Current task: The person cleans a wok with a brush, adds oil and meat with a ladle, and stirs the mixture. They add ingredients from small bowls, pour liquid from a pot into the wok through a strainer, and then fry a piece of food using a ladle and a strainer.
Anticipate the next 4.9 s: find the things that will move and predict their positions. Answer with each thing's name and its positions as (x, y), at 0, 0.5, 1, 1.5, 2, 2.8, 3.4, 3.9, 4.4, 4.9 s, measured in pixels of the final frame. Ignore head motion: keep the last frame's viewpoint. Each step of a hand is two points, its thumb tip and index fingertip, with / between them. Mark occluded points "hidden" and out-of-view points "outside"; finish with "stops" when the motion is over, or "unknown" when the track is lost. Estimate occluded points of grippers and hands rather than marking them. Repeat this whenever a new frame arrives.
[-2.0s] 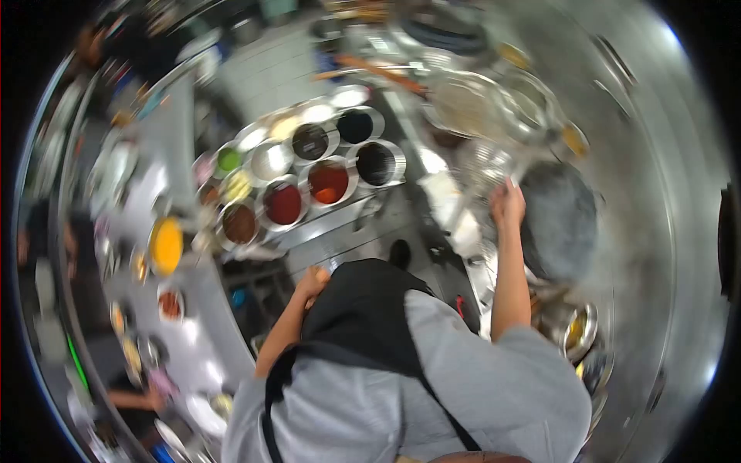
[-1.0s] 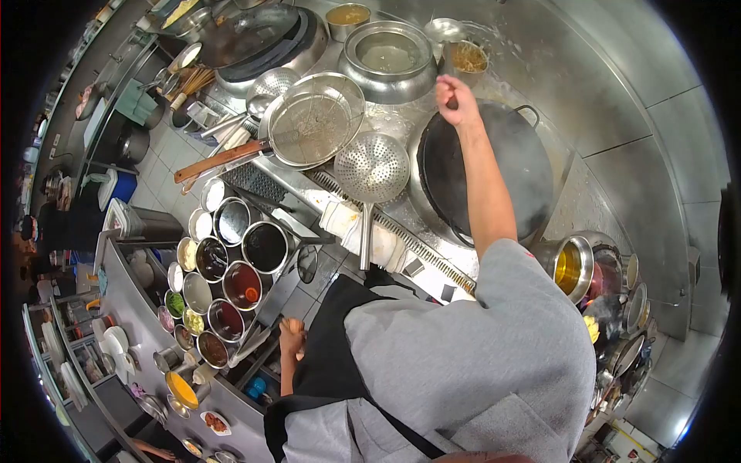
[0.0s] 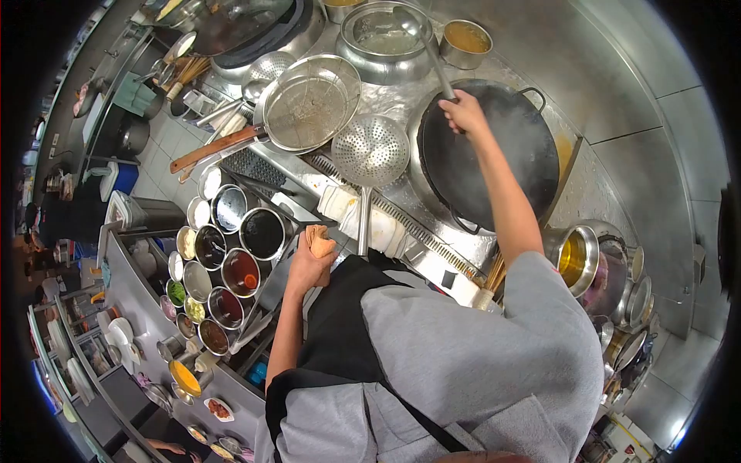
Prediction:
long steel ladle with wooden grip: (428, 49) (434, 63) (486, 197) (376, 199) (384, 197) stops
folded orange cloth: (321, 245) (312, 255) (302, 298) (338, 320) (420, 265) (458, 221) (460, 222) (460, 225) (450, 216) (451, 213)
bamboo wok brush: (492, 284) (492, 284) (492, 284) (492, 284) (499, 278) (481, 166) (523, 170) (543, 175) (543, 197) (486, 153)
left hand: (336, 254)/(318, 235) (328, 256)/(314, 229) (311, 298)/(313, 280) (351, 318)/(355, 304) (426, 239)/(430, 244) (469, 217)/(462, 215) (473, 219)/(463, 216) (470, 218)/(467, 218) (459, 209)/(457, 208) (460, 208)/(455, 207)
right hand: (440, 103)/(444, 102) (464, 119)/(459, 116) (476, 283)/(478, 278) (393, 285)/(399, 280) (480, 291)/(497, 292) (492, 181)/(494, 179) (523, 185)/(527, 174) (544, 194)/(544, 176) (550, 221)/(543, 202) (495, 171)/(495, 159)

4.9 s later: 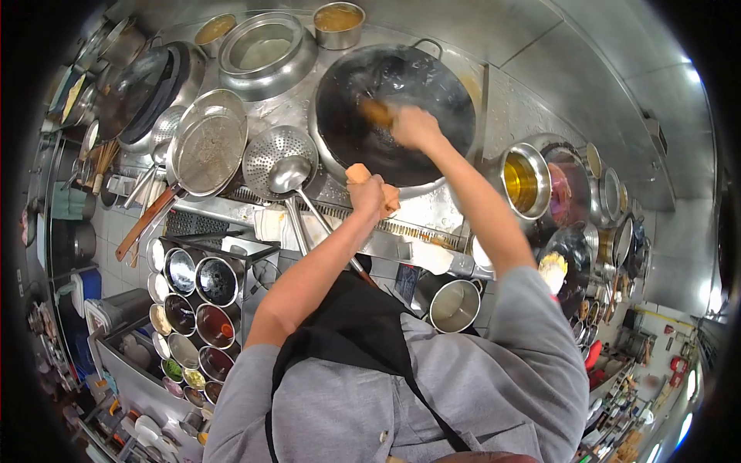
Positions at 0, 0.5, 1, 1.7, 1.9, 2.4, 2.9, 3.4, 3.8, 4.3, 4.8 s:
folded orange cloth: (373, 188) (371, 187) (357, 208) (372, 186) (372, 188) (371, 188) (370, 187) (354, 198) (367, 176) (412, 189) (348, 199)
bamboo wok brush: (383, 116) (379, 87) (397, 109) (422, 112) (373, 105) (414, 103) (437, 105) (460, 204) (470, 229) (470, 216) (482, 222)
large black wok: (395, 115) (395, 115) (395, 116) (393, 115) (395, 116) (396, 117) (395, 118) (396, 137) (413, 122) (475, 153) (398, 140)
left hand: (379, 178)/(375, 180) (379, 177)/(377, 178) (363, 195)/(369, 201) (377, 175)/(376, 179) (378, 175)/(377, 179) (374, 177)/(374, 179) (375, 178)/(372, 178) (360, 190)/(355, 186) (382, 174)/(346, 159) (421, 207)/(396, 181) (354, 195)/(330, 189)
right hand: (398, 129)/(395, 118) (374, 110)/(382, 97) (407, 120)/(403, 115) (428, 124)/(427, 117) (380, 128)/(383, 108) (417, 118)/(418, 103) (443, 116)/(440, 106) (468, 207)/(464, 184) (452, 223)/(459, 199) (451, 210)/(453, 185) (459, 220)/(475, 209)

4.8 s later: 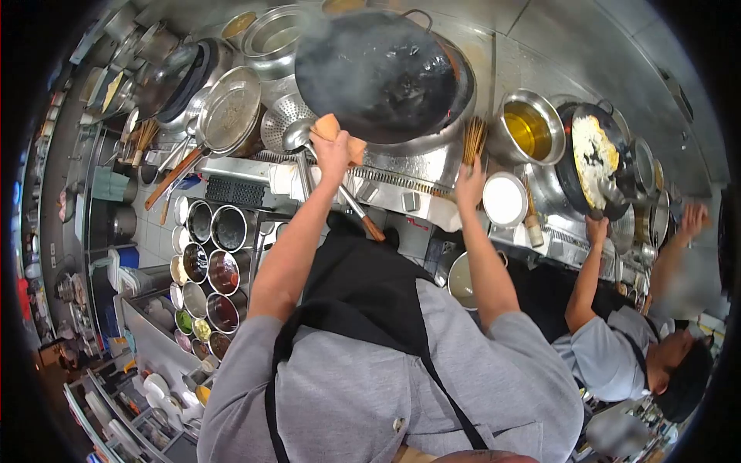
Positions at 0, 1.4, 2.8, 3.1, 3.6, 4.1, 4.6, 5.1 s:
folded orange cloth: (339, 137) (247, 405) (352, 160) (376, 128) (371, 128) stops
bamboo wok brush: (472, 150) hidden (463, 172) (486, 38) (397, 99) (444, 52) (393, 95) (405, 95)
left hand: (343, 132)/(323, 129) (247, 414)/(240, 405) (367, 167)/(350, 144) (387, 133)/(373, 118) (375, 137)/(365, 120) (371, 135)/(363, 119) (376, 136)/(365, 122) (374, 138)/(363, 116)
right hand: (463, 167)/(480, 155) (236, 400)/(228, 397) (450, 187)/(461, 186) (474, 66)/(491, 62) (420, 85)/(426, 77) (437, 67)/(454, 62) (409, 104)/(410, 90) (422, 101)/(429, 96)

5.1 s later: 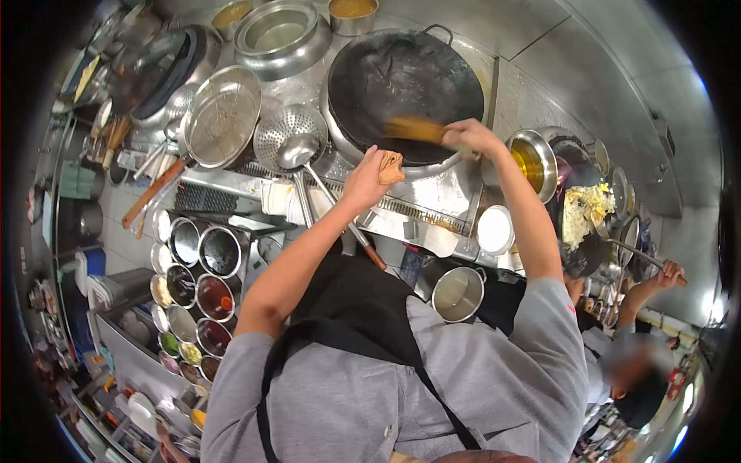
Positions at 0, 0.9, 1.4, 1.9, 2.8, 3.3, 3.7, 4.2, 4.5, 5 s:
folded orange cloth: (390, 168) (403, 258) (381, 283) (315, 312) (300, 355) (289, 343) (281, 320) (201, 204) (142, 189) (154, 238)
bamboo wok brush: (426, 132) (458, 203) (454, 221) (454, 221) (454, 221) (454, 221) (457, 213) (451, 210) stops
left hand: (394, 177)/(384, 152) (421, 266)/(409, 235) (397, 291)/(380, 259) (323, 308)/(309, 286) (286, 337)/(303, 326) (300, 344)/(298, 326) (298, 315)/(288, 299) (212, 195)/(207, 188) (149, 191)/(145, 191) (149, 222)/(170, 224)
right hand: (446, 144)/(449, 135) (444, 224)/(463, 217) (409, 271)/(410, 246) (404, 274)/(402, 271) (302, 367)/(307, 359) (340, 320)/(344, 311) (451, 229)/(469, 225) (445, 232)/(458, 220) (424, 256)/(428, 246) (413, 288)/(413, 287)

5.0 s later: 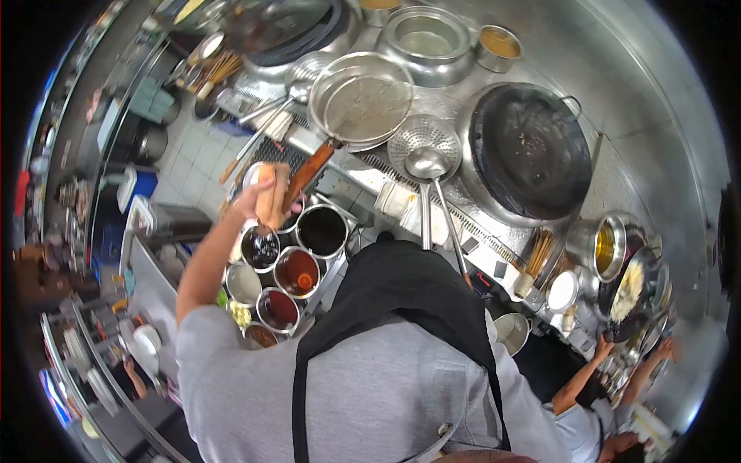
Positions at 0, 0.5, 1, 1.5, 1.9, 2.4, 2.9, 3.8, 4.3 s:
folded orange cloth: (272, 194) (373, 171) (439, 155) (469, 250) (513, 252) (533, 252) (303, 153) (317, 108) (327, 82)
mesh strainer with wooden handle: (361, 98) (412, 50) (464, 74) (438, 67) (521, 124) (539, 150) stops
wide-rimmed steel oil pot: (357, 112) (357, 112) (357, 112) (357, 112) (357, 112) (357, 112) (357, 112) (367, 104) (387, 93)
left hand: (274, 176)/(295, 187) (383, 176)/(379, 151) (448, 159)/(450, 147) (484, 245)/(474, 223) (528, 249)/(522, 243) (548, 243)/(546, 240) (297, 134)/(306, 142) (327, 105)/(319, 94) (341, 81)/(338, 68)
right hand: (481, 320)/(481, 319) (466, 314)/(465, 316) (499, 309)/(497, 310) (517, 218)/(519, 214) (522, 244)/(522, 236) (474, 254)/(471, 254) (407, 150)/(402, 153) (402, 126)/(402, 128) (428, 130)/(426, 133)

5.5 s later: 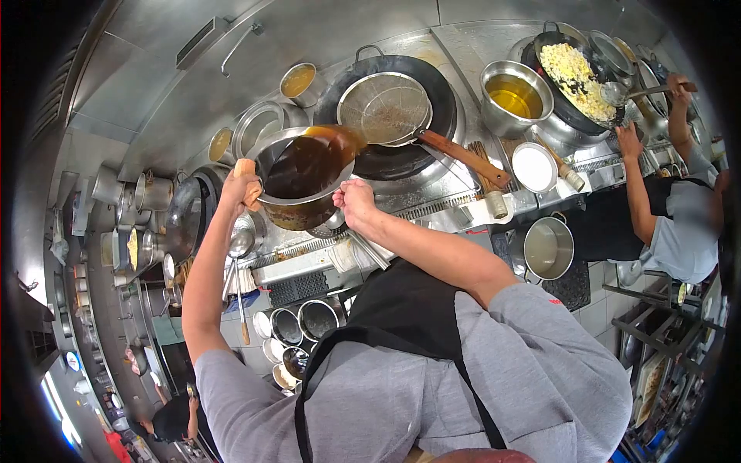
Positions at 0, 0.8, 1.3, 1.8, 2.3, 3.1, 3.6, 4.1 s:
folded orange cloth: (245, 181) (251, 170) (253, 163) (257, 135) (273, 88) (292, 70) (236, 119) (233, 238)
wide-rimmed steel oil pot: (302, 172) (306, 168) (306, 165) (298, 145) (301, 116) (320, 96) (277, 106) (253, 208)
left hand: (256, 177)/(251, 167) (257, 165)/(255, 158) (258, 157)/(252, 153) (261, 132)/(243, 118) (271, 92)/(264, 74) (286, 81)/(284, 57) (237, 116)/(217, 113) (232, 230)/(228, 232)
right hand: (341, 181)/(341, 183) (350, 176)/(351, 176) (351, 176)/(352, 178) (348, 172)/(346, 176) (401, 171)/(386, 168) (502, 141)/(486, 152) (451, 153)/(438, 163) (442, 166)/(434, 170)

